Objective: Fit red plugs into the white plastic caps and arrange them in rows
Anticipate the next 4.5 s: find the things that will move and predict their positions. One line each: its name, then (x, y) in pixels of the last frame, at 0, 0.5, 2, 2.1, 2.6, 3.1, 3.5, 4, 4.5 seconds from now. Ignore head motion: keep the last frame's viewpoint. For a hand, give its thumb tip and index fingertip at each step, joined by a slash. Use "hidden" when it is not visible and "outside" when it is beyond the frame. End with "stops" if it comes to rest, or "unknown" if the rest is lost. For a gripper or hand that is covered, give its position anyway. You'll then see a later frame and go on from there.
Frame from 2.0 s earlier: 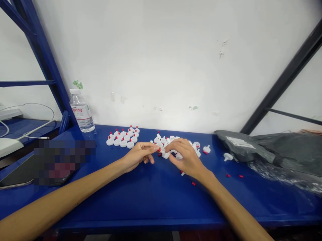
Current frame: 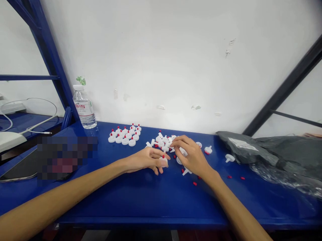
white plastic nozzle cap: (164, 162) (163, 172) (146, 130) (131, 121) (127, 127) stops
small red plug: (164, 156) (164, 165) (145, 124) (143, 124) (134, 124) (127, 124) stops
white plastic nozzle cap: hidden hidden hidden hidden hidden (167, 149) (166, 147) (161, 142) (159, 141)
small red plug: hidden hidden (150, 156) (150, 156) (150, 156) (152, 153) (153, 150) (155, 147) (154, 141)
left hand: (167, 163)/(171, 161) (168, 171)/(168, 160) (145, 126)/(144, 127) (135, 119)/(134, 119) (128, 124)/(127, 125) (153, 149)/(152, 148) (152, 156)/(151, 157) (157, 147)/(156, 150) (154, 142)/(153, 142)
right hand: (177, 148)/(170, 148) (180, 146)/(173, 148) (199, 134)/(203, 147) (198, 134)/(203, 147) (198, 133)/(204, 146) (187, 138)/(188, 141) (163, 149)/(164, 147) (163, 141)/(165, 145) (158, 140)/(164, 145)

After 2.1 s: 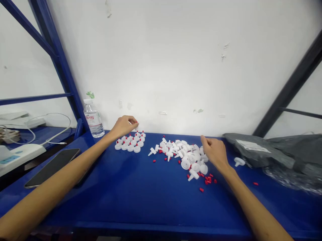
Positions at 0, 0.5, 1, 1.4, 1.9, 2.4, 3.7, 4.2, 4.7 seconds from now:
white plastic nozzle cap: (135, 128) (132, 134) stops
small red plug: (145, 130) (138, 131) (131, 131) stops
white plastic nozzle cap: hidden hidden (170, 154) (170, 152) (164, 147) (161, 147) (161, 145) (160, 147) (158, 152)
small red plug: (154, 161) (154, 161) (156, 158) (157, 156) (159, 152) (157, 146) (157, 146) (158, 147) hidden
left hand: (138, 126)/(137, 126) (132, 131)/(132, 132) (156, 154)/(156, 154) (156, 162)/(156, 162) (160, 152)/(160, 156) (156, 148)/(157, 148) (156, 148)/(157, 148) (158, 149)/(161, 144) (159, 150)/(163, 154)
right hand: (202, 137)/(207, 150) (201, 136)/(208, 150) (190, 141)/(191, 144) (167, 154)/(168, 152) (165, 146)/(168, 150) (160, 145)/(166, 150) (161, 144)/(167, 151) (161, 144)/(165, 150) (163, 143)/(164, 155)

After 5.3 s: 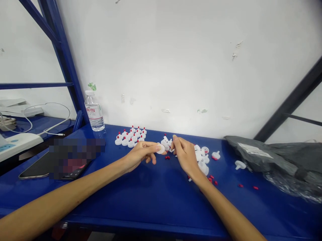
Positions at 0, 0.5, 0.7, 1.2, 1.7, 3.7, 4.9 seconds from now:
white plastic nozzle cap: (161, 149) (138, 116) (121, 111) (124, 123) (127, 128) hidden hidden
small red plug: hidden (137, 109) (122, 103) hidden hidden hidden hidden
left hand: (161, 146)/(165, 148) (137, 110)/(139, 114) (124, 107)/(125, 109) (126, 121)/(124, 122) (126, 126)/(126, 126) unknown
right hand: (174, 135)/(173, 150) (174, 137)/(173, 151) (172, 138)/(172, 152) (170, 140)/(172, 154) (170, 142)/(174, 155) (166, 145)/(171, 158) (168, 144)/(170, 156)

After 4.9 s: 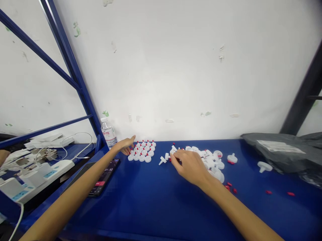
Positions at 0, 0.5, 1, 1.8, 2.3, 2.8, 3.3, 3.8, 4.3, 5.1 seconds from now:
white plastic nozzle cap: hidden hidden (181, 149) (176, 149) (178, 144) (176, 144) (180, 144) (183, 143) (180, 146) (171, 155)
left hand: (136, 135)/(134, 148) (146, 138)/(146, 143) (163, 163)/(164, 158) (170, 162)/(172, 157) (174, 171)/(177, 165) (173, 171)/(175, 171) (170, 171)/(168, 171) (171, 170)/(167, 171) (165, 160)/(165, 157) (165, 157)/(166, 158)
right hand: (173, 154)/(178, 165) (177, 151)/(179, 158) (181, 148)/(178, 147) (175, 150)/(173, 148) (178, 144)/(176, 142) (178, 145)/(174, 140) (182, 141)/(179, 140) (183, 140)/(182, 140) (179, 143)/(178, 142) (170, 157)/(169, 153)

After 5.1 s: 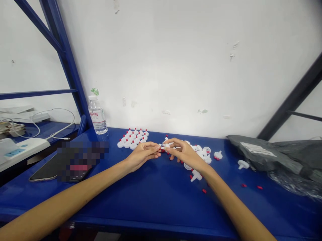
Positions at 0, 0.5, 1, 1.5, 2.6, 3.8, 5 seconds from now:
white plastic nozzle cap: (167, 147) (165, 149) (162, 154) (162, 155) (141, 147) hidden (137, 154)
small red plug: (160, 147) (160, 149) (158, 154) hidden (145, 141) hidden (138, 149)
white plastic nozzle cap: hidden hidden hidden hidden hidden (171, 149) (180, 139)
left hand: (160, 148)/(160, 149) (159, 148)/(165, 148) (162, 151)/(166, 153) (161, 149)/(166, 149) (145, 143)/(144, 146) (149, 148)/(150, 151) (161, 160)/(164, 157)
right hand: (166, 148)/(164, 145) (165, 155)/(162, 145) (162, 159)/(158, 151) (161, 159)/(159, 152) (172, 147)/(170, 149) (172, 148)/(167, 147) (179, 134)/(178, 133)

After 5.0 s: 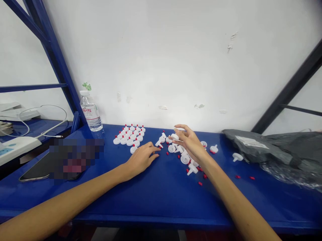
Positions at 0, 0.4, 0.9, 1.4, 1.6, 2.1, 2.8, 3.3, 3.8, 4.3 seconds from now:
white plastic nozzle cap: (177, 133) (174, 142) (169, 150) (169, 151) (169, 150) (172, 154) (170, 159) (171, 155) (136, 134) (126, 147)
small red plug: (159, 149) (159, 147) (162, 148) (163, 149) (163, 149) (165, 157) (165, 164) (166, 159) (144, 149) (126, 142)
left hand: (158, 155)/(161, 152) (159, 149)/(160, 149) (163, 149)/(164, 148) (164, 150)/(164, 149) (164, 150)/(164, 150) (167, 159)/(167, 158) (169, 168)/(167, 161) (169, 163)/(171, 152) (142, 131)/(141, 136) (128, 145)/(128, 146)
right hand: (175, 129)/(175, 127) (172, 130)/(169, 141) (164, 137)/(167, 144) (163, 138)/(167, 145) (163, 138)/(167, 145) (170, 133)/(156, 144) (166, 136)/(147, 144) (171, 133)/(154, 140) (181, 126)/(167, 133) (175, 129)/(167, 138)

